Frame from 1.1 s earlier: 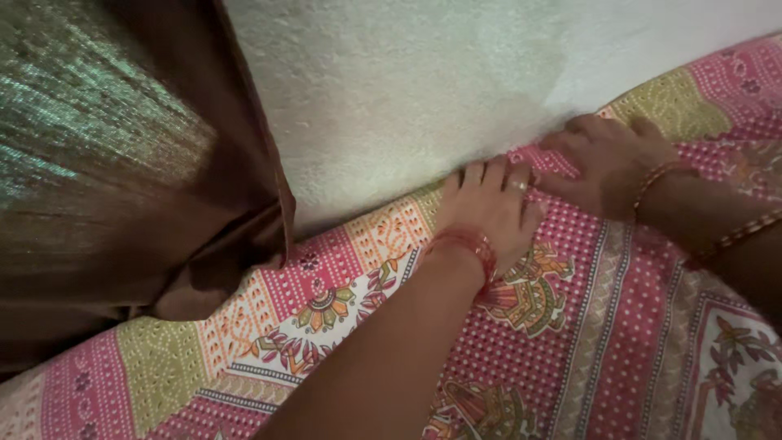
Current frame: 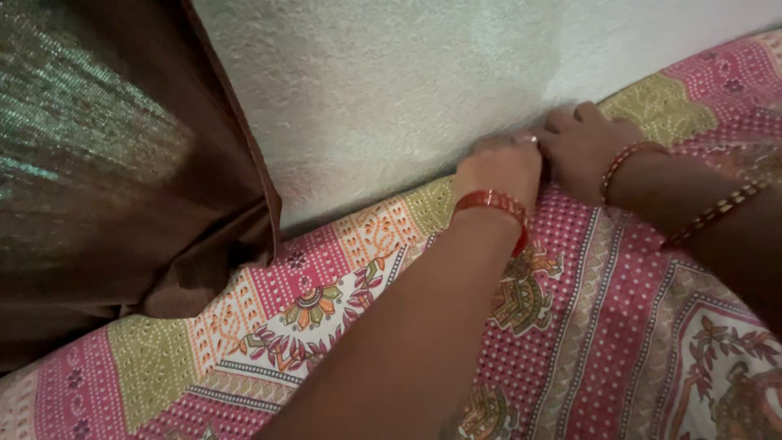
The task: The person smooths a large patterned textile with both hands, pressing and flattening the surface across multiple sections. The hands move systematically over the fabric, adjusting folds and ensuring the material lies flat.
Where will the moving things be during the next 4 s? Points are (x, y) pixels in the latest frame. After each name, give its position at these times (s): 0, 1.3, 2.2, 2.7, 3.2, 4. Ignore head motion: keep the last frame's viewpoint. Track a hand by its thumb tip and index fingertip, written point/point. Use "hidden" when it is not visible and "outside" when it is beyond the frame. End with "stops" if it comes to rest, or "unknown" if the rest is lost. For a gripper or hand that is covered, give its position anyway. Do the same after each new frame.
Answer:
pink patterned bedsheet: (538, 330) (514, 362) (556, 337) (566, 337) (583, 326) (634, 306)
left hand: (519, 151)/(517, 148) (449, 222)/(429, 182) (572, 219)/(546, 157) (583, 207)/(569, 161) (659, 198)/(646, 135) (700, 155)/(678, 104)
right hand: (554, 170)/(544, 138) (469, 203)/(444, 173) (550, 213)/(541, 156) (590, 218)/(546, 151) (640, 175)/(635, 140) (676, 126)/(665, 95)

